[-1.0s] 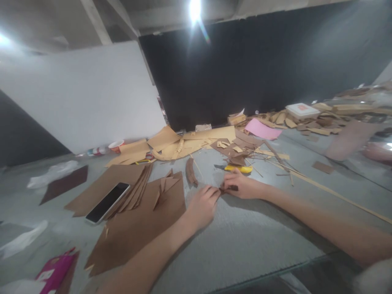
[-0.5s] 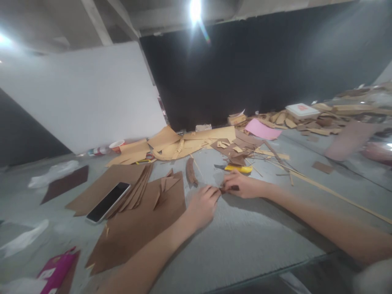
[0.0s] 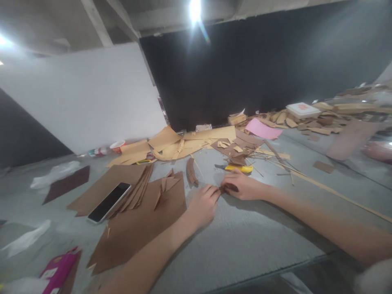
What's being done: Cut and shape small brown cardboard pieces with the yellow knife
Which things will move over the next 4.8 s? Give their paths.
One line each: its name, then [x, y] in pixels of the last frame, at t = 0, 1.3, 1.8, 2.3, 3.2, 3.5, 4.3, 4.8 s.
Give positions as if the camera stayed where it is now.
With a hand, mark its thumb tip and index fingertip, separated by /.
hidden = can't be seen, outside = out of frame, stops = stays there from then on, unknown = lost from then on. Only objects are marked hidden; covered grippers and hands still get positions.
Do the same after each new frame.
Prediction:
left hand: [215, 200]/[224, 195] [217, 201]/[226, 194] [215, 200]/[225, 195] [216, 203]/[223, 197] [247, 202]/[253, 201] [249, 203]/[249, 204] [211, 190]/[221, 189] [209, 192]/[217, 196]
right hand: [226, 189]/[224, 192] [227, 189]/[226, 194] [226, 190]/[225, 194] [229, 190]/[225, 196] [235, 187]/[234, 184] [233, 182]/[228, 183] [227, 197]/[227, 197] [227, 197]/[223, 197]

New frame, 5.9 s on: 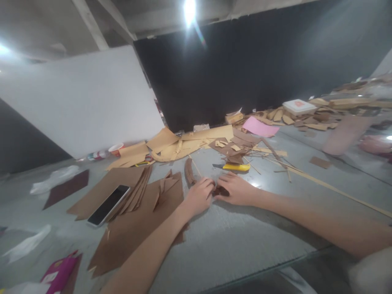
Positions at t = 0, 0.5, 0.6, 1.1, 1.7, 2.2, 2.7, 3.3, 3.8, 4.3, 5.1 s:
small brown cardboard piece: [217, 190] [218, 183] [217, 183] [218, 180] [218, 179] [217, 180] [217, 180] [214, 180] stops
left hand: [209, 192]/[215, 194] [208, 192]/[217, 191] [208, 193]/[218, 190] [209, 193]/[220, 190] [210, 196]/[219, 187] [212, 196]/[221, 191] [210, 195]/[221, 186] [212, 181]/[212, 184] [213, 182]/[212, 184] [211, 180]/[211, 179] [212, 182]/[211, 180]
right hand: [216, 197]/[219, 191] [222, 185]/[220, 188] [220, 186]/[220, 188] [219, 183]/[222, 186] [219, 183]/[220, 182] [222, 185]/[221, 188] [223, 187]/[221, 188] [220, 183]/[217, 184] [218, 185]/[216, 182] [218, 187]/[219, 190] [220, 184]/[215, 184]

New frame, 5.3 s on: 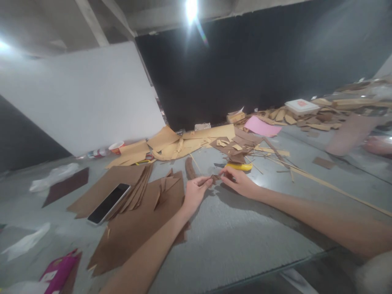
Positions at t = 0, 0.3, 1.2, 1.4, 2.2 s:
left hand: [214, 180]/[213, 180] [215, 181]/[214, 182] [219, 186]/[220, 192] stops
right hand: [221, 178]/[220, 177] [220, 180]/[220, 184] [219, 187]/[225, 192] [219, 186]/[225, 191] [218, 191]/[229, 192]

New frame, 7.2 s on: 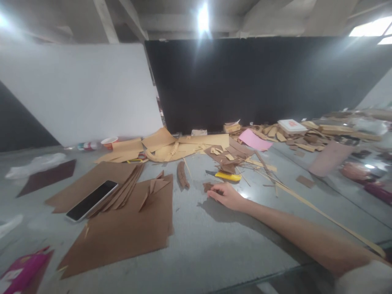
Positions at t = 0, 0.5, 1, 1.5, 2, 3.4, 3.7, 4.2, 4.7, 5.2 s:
small brown cardboard piece: [208, 188] [209, 188] [203, 181] [198, 174] [197, 177] hidden hidden hidden hidden hidden
stack of curved brown cardboard strips: [181, 175] [181, 175] [181, 175] [181, 175] [181, 175] [194, 176] [200, 178] [201, 181] [196, 174] [195, 176]

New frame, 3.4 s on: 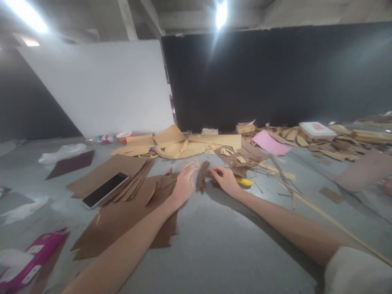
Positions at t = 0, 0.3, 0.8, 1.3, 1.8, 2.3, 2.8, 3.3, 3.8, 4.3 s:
stack of curved brown cardboard strips: [202, 176] [208, 178] [209, 182] [204, 174] stops
left hand: [189, 178]/[200, 171] [198, 182]/[209, 176] [209, 188]/[212, 182] [202, 178]/[205, 173] [203, 180]/[203, 173] [204, 181]/[206, 172] [203, 181]/[204, 172] [203, 180]/[203, 171] [204, 181]/[205, 173] [204, 181]/[206, 172]

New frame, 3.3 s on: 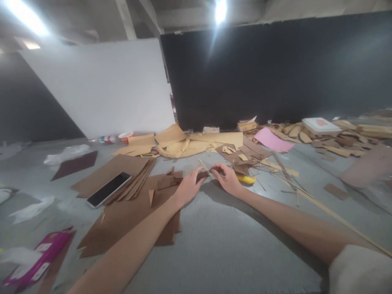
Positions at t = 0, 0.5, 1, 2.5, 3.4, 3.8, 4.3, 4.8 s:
left hand: [204, 178]/[205, 169] [206, 179]/[206, 171] [206, 180]/[208, 171] [205, 180]/[204, 178] [206, 180]/[205, 179] [205, 180]/[205, 179] [205, 180]/[206, 177] [207, 181]/[208, 180]
right hand: [213, 170]/[212, 171] [210, 175]/[208, 175] [210, 175]/[207, 174] [209, 175]/[207, 178] [208, 178]/[209, 180] [208, 179]/[209, 183] [209, 177]/[207, 179] [208, 179]/[208, 182]

